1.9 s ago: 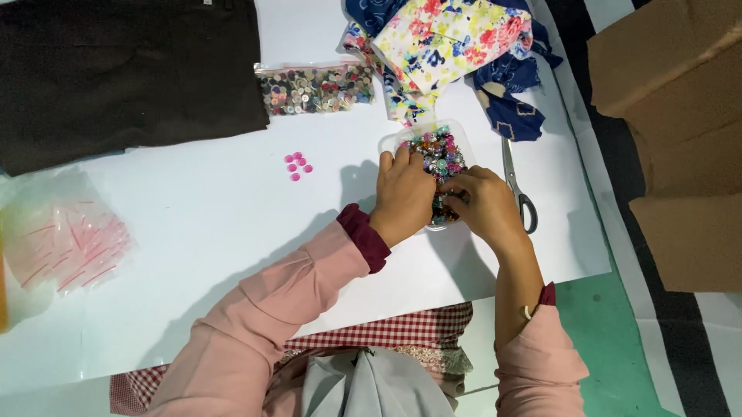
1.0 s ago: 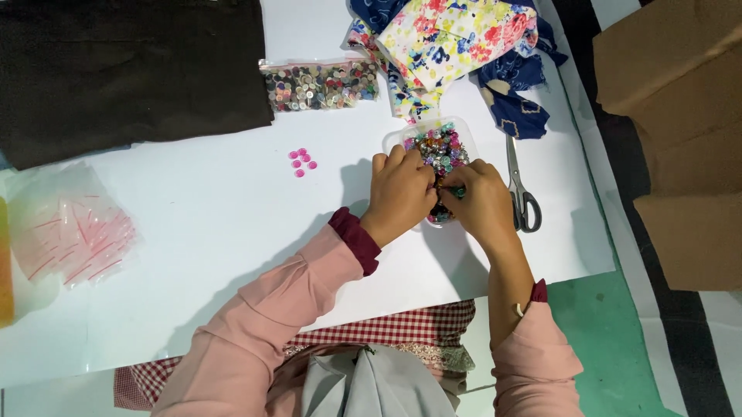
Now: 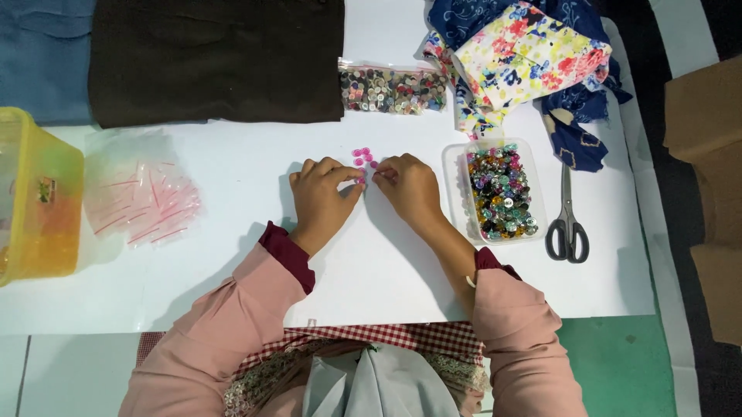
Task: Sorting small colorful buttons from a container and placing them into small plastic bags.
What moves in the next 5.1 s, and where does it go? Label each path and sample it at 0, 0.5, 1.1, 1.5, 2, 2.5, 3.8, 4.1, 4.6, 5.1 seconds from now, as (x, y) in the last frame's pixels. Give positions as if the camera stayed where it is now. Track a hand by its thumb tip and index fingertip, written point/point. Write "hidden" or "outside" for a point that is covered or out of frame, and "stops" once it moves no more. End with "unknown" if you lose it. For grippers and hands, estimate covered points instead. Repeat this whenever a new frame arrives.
small clear zip bag: hidden hidden hidden hidden hidden (122, 202) (340, 147) (351, 159) (341, 162) (334, 154)
pink button: (398, 174) (377, 172) stops
left hand: (358, 186)/(358, 180) (356, 182)/(356, 172) (200, 202)/(188, 184) (120, 242)/(48, 207) (120, 237)/(49, 206) (132, 212)/(100, 198) (337, 148)/(337, 156) (367, 176)/(351, 132) (354, 164)/(349, 137) (355, 160)/(335, 132)
right hand: (381, 178)/(380, 169) (386, 176)/(383, 164) (255, 191)/(246, 186) (143, 214)/(120, 210) (122, 214)/(92, 202) (159, 205)/(116, 188) (348, 153)/(341, 146) (360, 164)/(349, 155) (345, 157)/(348, 149) (370, 149)/(365, 139)

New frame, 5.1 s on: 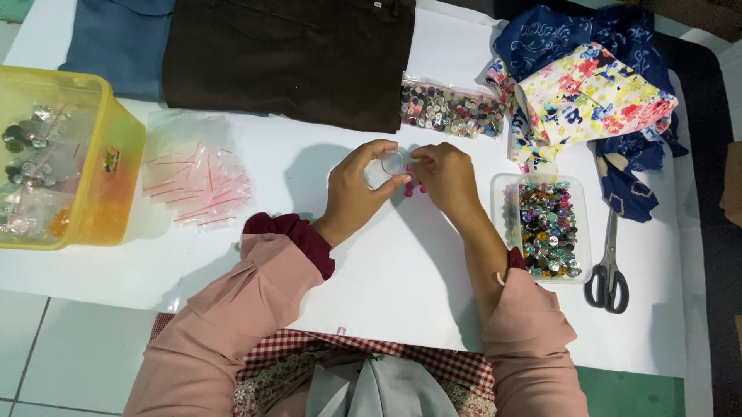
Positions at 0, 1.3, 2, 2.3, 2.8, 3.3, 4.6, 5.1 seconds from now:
right hand: (417, 166)/(414, 156) (418, 149)/(415, 136) (409, 167)/(405, 161) (398, 153)/(401, 142) (430, 158)/(422, 148) (424, 190)/(419, 180) (405, 194)/(407, 184) (413, 155)/(415, 140)

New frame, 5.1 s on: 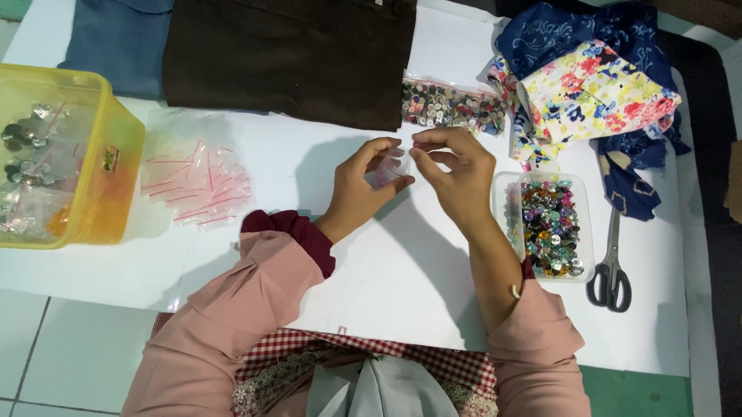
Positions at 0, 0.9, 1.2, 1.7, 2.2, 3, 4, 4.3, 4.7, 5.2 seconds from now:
small clear zip bag: (390, 167) (389, 171) (381, 171) (255, 196) (10, 131) (66, 150) hidden hidden hidden hidden
left hand: (414, 179)/(398, 145) (403, 180)/(392, 132) (396, 184)/(386, 177) (274, 212)/(262, 199) outside (62, 197)/(88, 179) (437, 203)/(445, 194) (518, 234)/(528, 225) (538, 233)/(554, 219) (538, 226)/(549, 216)
right hand: (413, 151)/(416, 136) (403, 163)/(399, 153) (404, 153)/(398, 148) (267, 180)/(269, 141) (27, 107)/(11, 112) (122, 161)/(111, 155) (432, 231)/(430, 221) (566, 239)/(565, 226) (576, 249)/(578, 230) (556, 235)/(565, 215)

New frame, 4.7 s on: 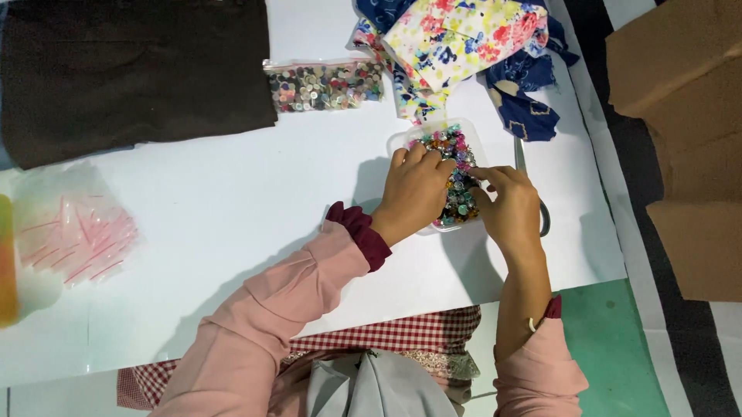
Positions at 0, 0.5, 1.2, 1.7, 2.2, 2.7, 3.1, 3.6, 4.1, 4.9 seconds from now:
silver-gray button: hidden hidden hidden hidden (338, 168) (304, 170) stops
silver-gray button: hidden hidden hidden hidden (351, 156) (311, 165) stops
left hand: (440, 186)/(449, 168) (439, 179)/(446, 166) (433, 178)/(434, 179) (433, 177)/(436, 172) (332, 172)/(335, 166) (301, 173)/(300, 168) (317, 166)/(318, 157) (429, 192)/(435, 184) (437, 188)/(441, 179) (439, 202)/(445, 193)
right hand: (477, 191)/(472, 172) (457, 183)/(458, 162) (454, 175)/(450, 166) (451, 172)/(451, 169) (356, 159)/(354, 154) (316, 166)/(312, 161) (353, 165)/(346, 154) (479, 186)/(474, 178) (462, 186)/(460, 168) (463, 208)/(459, 204)

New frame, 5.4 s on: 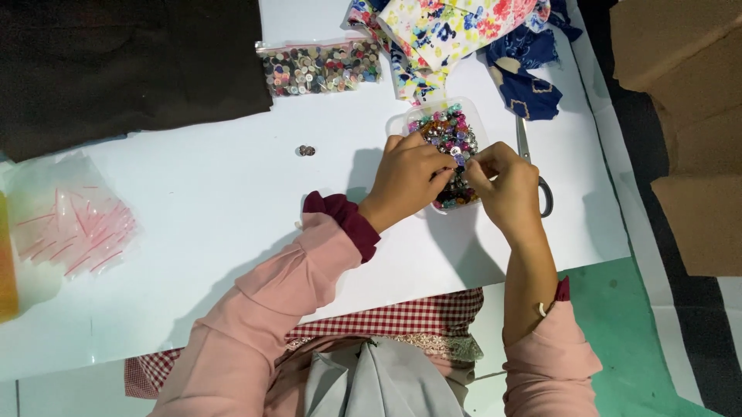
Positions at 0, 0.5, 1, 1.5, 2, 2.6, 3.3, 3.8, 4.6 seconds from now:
silver-gray button: hidden (322, 159) (300, 154) stops
silver-gray button: (468, 162) (338, 158) (307, 151) (311, 153) stops
silver-gray button: hidden hidden hidden hidden hidden hidden hidden (457, 156) (385, 161)
left hand: (451, 171)/(452, 167) (320, 163)/(322, 158) (299, 162)/(298, 152) (319, 161)/(318, 149) (436, 185)/(441, 175) (449, 173)/(460, 161) (439, 165)/(453, 160) (456, 163)/(462, 151) (381, 167)/(386, 158)
right hand: (473, 166)/(476, 165) (343, 163)/(339, 144) (319, 155)/(310, 149) (360, 150)/(352, 138) (490, 176)/(481, 164) (471, 185)/(468, 173) (471, 160)/(469, 156) (462, 157)/(465, 152) (447, 170)/(445, 162)

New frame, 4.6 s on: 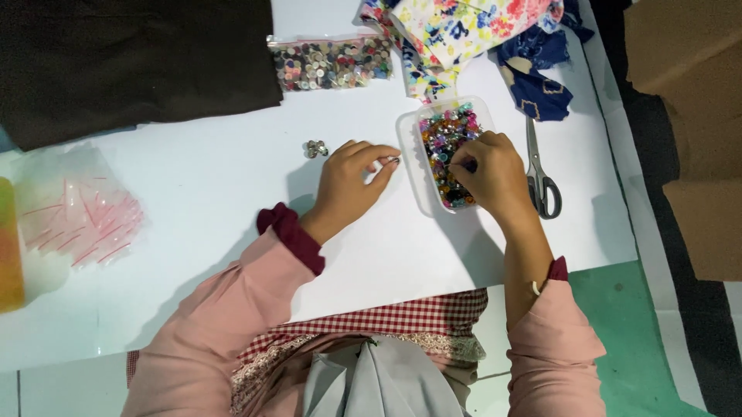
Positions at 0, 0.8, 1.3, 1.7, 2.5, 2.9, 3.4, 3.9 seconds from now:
silver-gray button: (395, 159) (315, 161) (311, 162) (311, 162) (311, 162) (311, 162) (311, 162) hidden
silver-gray button: hidden hidden hidden hidden hidden hidden (418, 173) (311, 170)
silver-gray button: hidden hidden hidden hidden hidden (474, 162) (431, 161) (335, 163)
left hand: (392, 165)/(397, 156) (308, 167)/(310, 160) (297, 157)/(292, 151) (323, 146)/(320, 137) (439, 167)/(448, 166) (446, 168)/(450, 168) (411, 180)/(415, 172) (308, 176)/(306, 165)
right hand: (456, 170)/(455, 162) (331, 161)/(332, 158) (344, 147)/(343, 141) (442, 147)/(438, 138) (477, 177)/(472, 168) (486, 169)/(479, 157) (435, 166)/(433, 156) (340, 164)/(340, 166)

